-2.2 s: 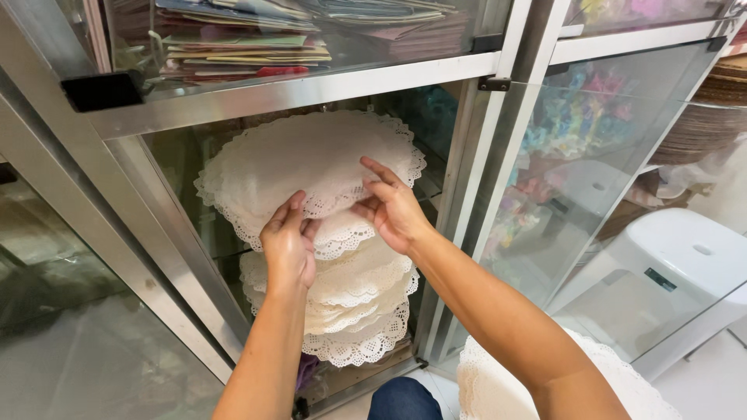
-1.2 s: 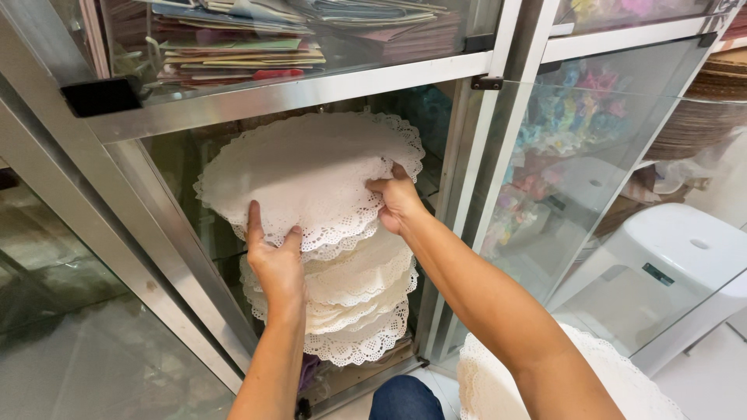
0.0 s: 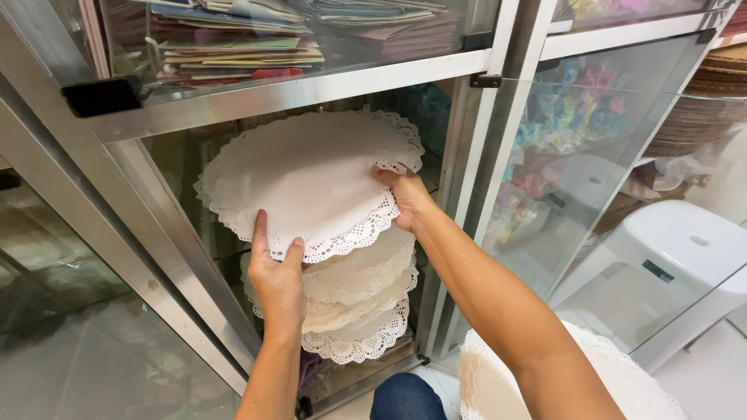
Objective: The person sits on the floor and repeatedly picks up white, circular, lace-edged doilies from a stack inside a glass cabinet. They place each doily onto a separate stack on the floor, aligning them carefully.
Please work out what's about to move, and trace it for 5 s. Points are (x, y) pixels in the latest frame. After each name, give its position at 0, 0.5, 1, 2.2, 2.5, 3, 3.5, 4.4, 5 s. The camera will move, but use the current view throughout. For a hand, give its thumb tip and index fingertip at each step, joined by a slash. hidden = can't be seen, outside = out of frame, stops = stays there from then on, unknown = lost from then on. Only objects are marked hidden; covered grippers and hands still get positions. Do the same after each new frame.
white lace-edged paper doilies: (308, 182) (305, 185) (362, 195) (601, 398) (595, 407) (502, 377) stops
white lace-edged paper doilies: hidden hidden (327, 152) (327, 152) (327, 152) (327, 152) (327, 152) (312, 161) (315, 169)
left hand: (295, 246)/(259, 216) (296, 249)/(254, 214) (332, 257)/(296, 219) (511, 398)/(523, 365) (509, 408)/(524, 378) (503, 398)/(519, 380) (411, 288)/(407, 261) (307, 213)/(299, 199) (274, 210)/(281, 225)
right hand: (371, 176)/(384, 167) (382, 171)/(395, 149) (453, 192)/(460, 158) outside outside (500, 400)/(458, 399) (410, 216)/(407, 195) (353, 179)/(343, 175) (334, 221)/(325, 217)

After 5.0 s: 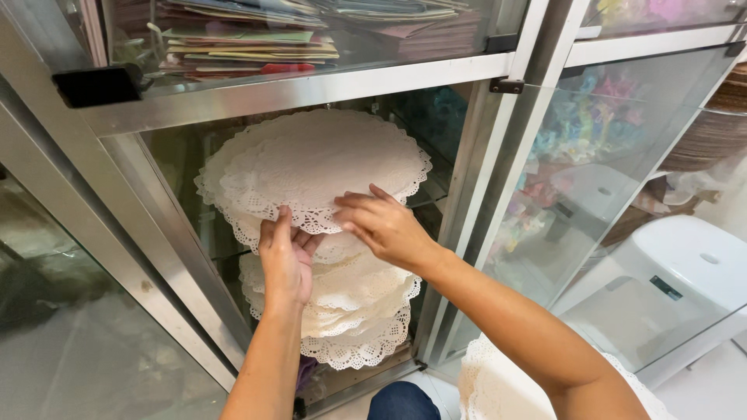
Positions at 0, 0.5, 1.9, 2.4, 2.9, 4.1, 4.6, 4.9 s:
white lace-edged paper doilies: (321, 167) (320, 167) (319, 168) (316, 171) (313, 184) (323, 186) (366, 211) (431, 235)
left hand: (279, 210)/(284, 225) (286, 213)/(286, 225) (290, 205)/(285, 219) (283, 207)/(282, 222) (289, 229)/(272, 220) (292, 241)/(282, 231) (311, 271)/(299, 254) (367, 282)/(352, 260)
right hand: (342, 225)/(332, 221) (352, 187)/(337, 179) (391, 175)/(366, 194) (380, 200)/(387, 181) (386, 196)/(401, 177) (391, 186)/(397, 168) (432, 223)/(435, 199) (491, 268)/(491, 243)

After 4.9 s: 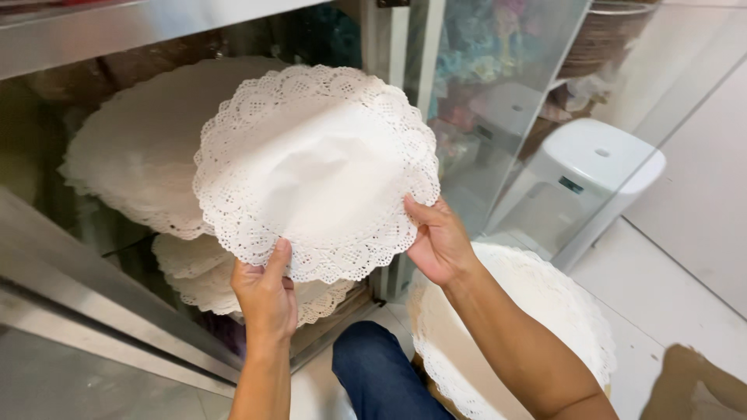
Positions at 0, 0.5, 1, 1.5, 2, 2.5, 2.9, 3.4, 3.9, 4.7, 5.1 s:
white lace-edged paper doilies: (316, 175) (469, 221) (523, 312) (513, 320) (437, 325) stops
white lace-edged paper doilies: (152, 134) (152, 134) (152, 134) (152, 134) (152, 134) (152, 134) (152, 134) (152, 134) (152, 134) (167, 123) (165, 133)
left hand: (282, 241)/(261, 221) (414, 265)/(404, 244) (469, 308)/(462, 286) (461, 321)/(443, 277) (394, 287)/(398, 267) (219, 175)/(188, 148) (217, 184)/(193, 161) (218, 187)/(198, 166) (212, 189)/(192, 164) (188, 178)/(126, 162) (150, 183)/(147, 172)
right hand: (403, 199)/(402, 174) (535, 284)/(535, 260) (556, 381)/(560, 377) (512, 408)/(484, 411) (437, 287)/(406, 287) (310, 123)/(293, 121) (283, 138)/(279, 133) (267, 136)/(266, 128) (241, 132)/(232, 120) (225, 147)/(215, 141) (231, 185)/(219, 165)

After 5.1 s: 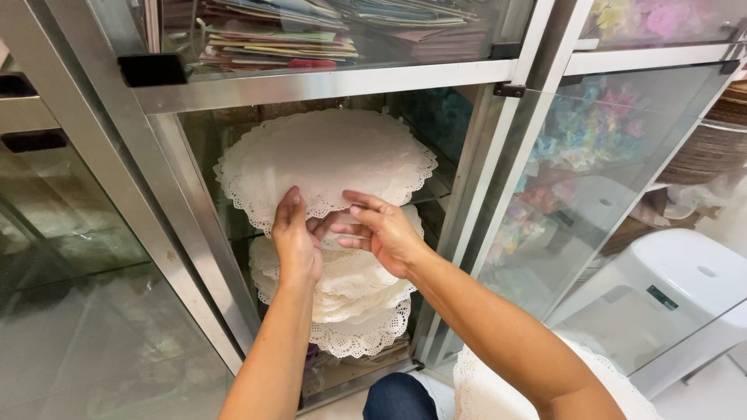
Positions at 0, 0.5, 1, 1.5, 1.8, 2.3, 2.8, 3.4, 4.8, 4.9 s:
white lace-edged paper doilies: (327, 161) (328, 159) (327, 162) (325, 162) (325, 163) (326, 158) (326, 159) (334, 169) (448, 202) (478, 227)
left hand: (293, 195)/(290, 186) (307, 206)/(288, 187) (280, 198)/(232, 205) (282, 216)/(246, 210) (283, 219)/(247, 208) (263, 185)/(256, 193) (304, 199)/(279, 193) (309, 205)/(292, 205) (399, 271)/(393, 262) (421, 287)/(417, 275)
right hand: (352, 210)/(344, 193) (402, 174)/(407, 172) (394, 176)/(409, 164) (377, 186)/(397, 175) (377, 176)/(396, 172) (374, 168)/(379, 179) (374, 170)/(353, 190) (378, 193)/(384, 182) (491, 286)/(487, 269) (511, 316)/(507, 295)

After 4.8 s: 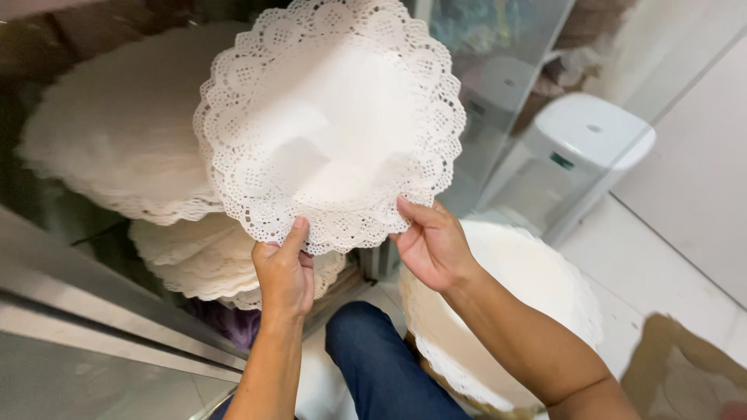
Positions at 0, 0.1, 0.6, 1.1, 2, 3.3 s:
white lace-edged paper doilies: (330, 123) (374, 144) (520, 265) (518, 293) (499, 303) (499, 303)
left hand: (300, 218)/(291, 210) (330, 228)/(324, 215) (454, 283)/(458, 275) (455, 303)/(436, 304) (351, 233)/(348, 217) (196, 161)/(176, 135)
right hand: (403, 205)/(397, 187) (428, 230)/(422, 208) (517, 334)/(498, 329) (532, 356)/(523, 351) (415, 267)/(384, 266) (244, 93)/(231, 80)

